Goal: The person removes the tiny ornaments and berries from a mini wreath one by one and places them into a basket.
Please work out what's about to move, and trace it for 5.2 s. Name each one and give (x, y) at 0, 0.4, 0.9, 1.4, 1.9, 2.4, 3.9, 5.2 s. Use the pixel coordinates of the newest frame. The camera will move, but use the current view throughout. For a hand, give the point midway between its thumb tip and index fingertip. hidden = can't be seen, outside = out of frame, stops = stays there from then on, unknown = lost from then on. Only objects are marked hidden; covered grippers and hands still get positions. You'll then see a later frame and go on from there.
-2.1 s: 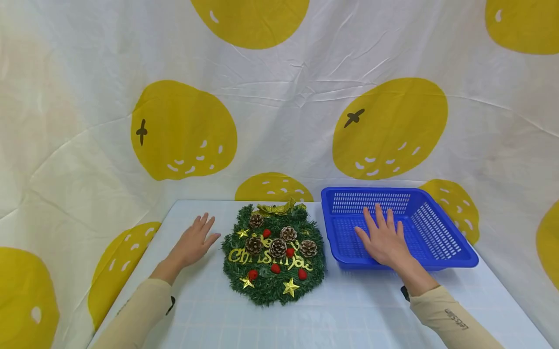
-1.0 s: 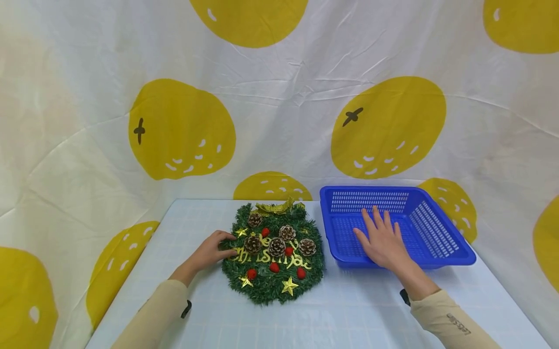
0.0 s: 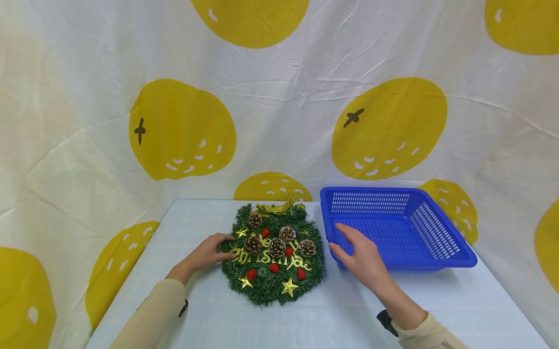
white-tipped pine cone: (277, 249) (277, 249) (277, 249) (277, 249) (276, 248) (277, 248) (294, 220) (332, 200)
right hand: (333, 237) (312, 245) (291, 246) (280, 245) (276, 247) (275, 248) (292, 220) (333, 200)

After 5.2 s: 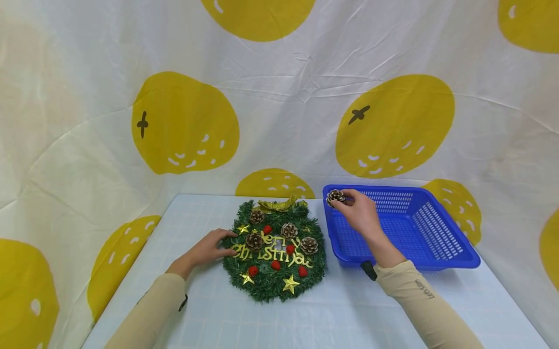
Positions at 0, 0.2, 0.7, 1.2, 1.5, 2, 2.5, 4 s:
white-tipped pine cone: (335, 198) (339, 200) (344, 202) (347, 207) (345, 215) (344, 228) (345, 235) hidden
right hand: (337, 198) (340, 199) (345, 202) (349, 208) (346, 216) (343, 229) (342, 231) (328, 221)

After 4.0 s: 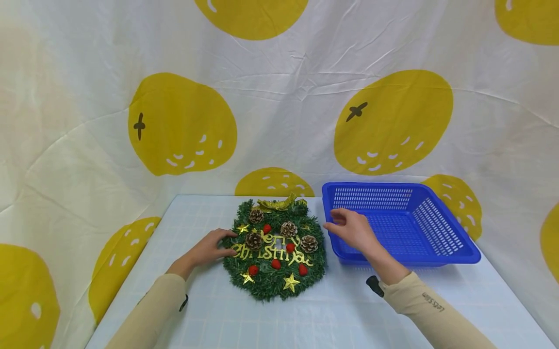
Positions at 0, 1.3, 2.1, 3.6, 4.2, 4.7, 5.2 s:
white-tipped pine cone: (309, 244) (309, 244) (308, 244) (307, 244) (303, 244) (300, 240) (308, 224)
right hand: (327, 219) (303, 232) (302, 241) (300, 244) (295, 243) (290, 240) (298, 222)

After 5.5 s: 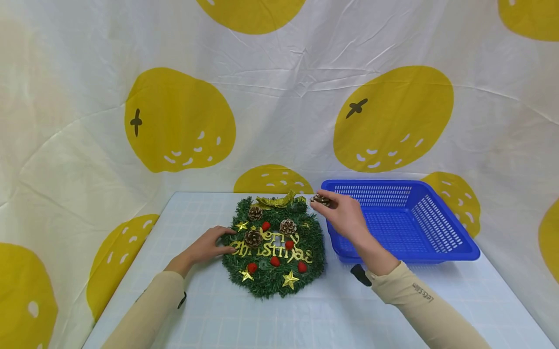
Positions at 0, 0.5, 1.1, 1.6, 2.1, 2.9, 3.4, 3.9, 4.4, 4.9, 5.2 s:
white-tipped pine cone: (321, 201) (344, 180) (353, 180) (353, 183) (349, 186) (340, 197) (339, 202) (340, 210) stops
right hand: (314, 199) (336, 178) (345, 179) (345, 182) (342, 187) (334, 198) (333, 204) (335, 201) (329, 189) (305, 193) (293, 198)

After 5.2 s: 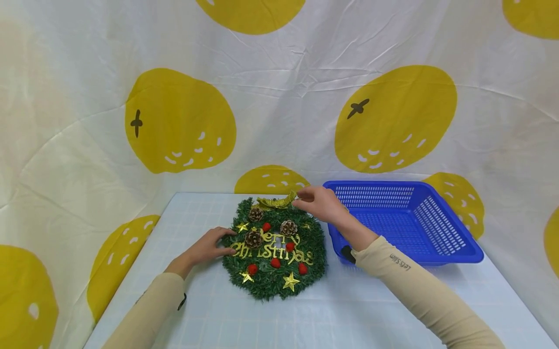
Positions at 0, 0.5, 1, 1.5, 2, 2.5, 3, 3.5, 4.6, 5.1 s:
brown pine cone: (252, 239) (252, 239) (252, 239) (252, 239) (252, 239) (252, 239) (253, 238) (254, 237) (255, 232) (257, 220)
right hand: (294, 199) (277, 210) (267, 224) (260, 236) (257, 236) (255, 239) (253, 240) (250, 239) (250, 234) (253, 221)

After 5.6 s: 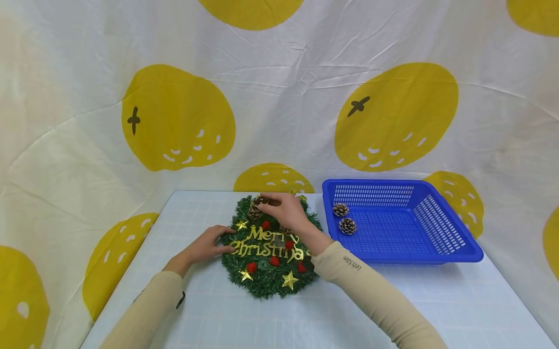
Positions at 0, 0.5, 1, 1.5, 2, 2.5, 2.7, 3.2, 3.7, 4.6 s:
brown pine cone: (261, 203) (279, 187) (305, 180) (323, 179) (335, 185) (339, 192) (340, 193) (340, 203) (339, 212) (339, 212)
right hand: (258, 201) (277, 182) (304, 175) (323, 174) (336, 181) (341, 188) (341, 189) (340, 191) (337, 187) (315, 188)

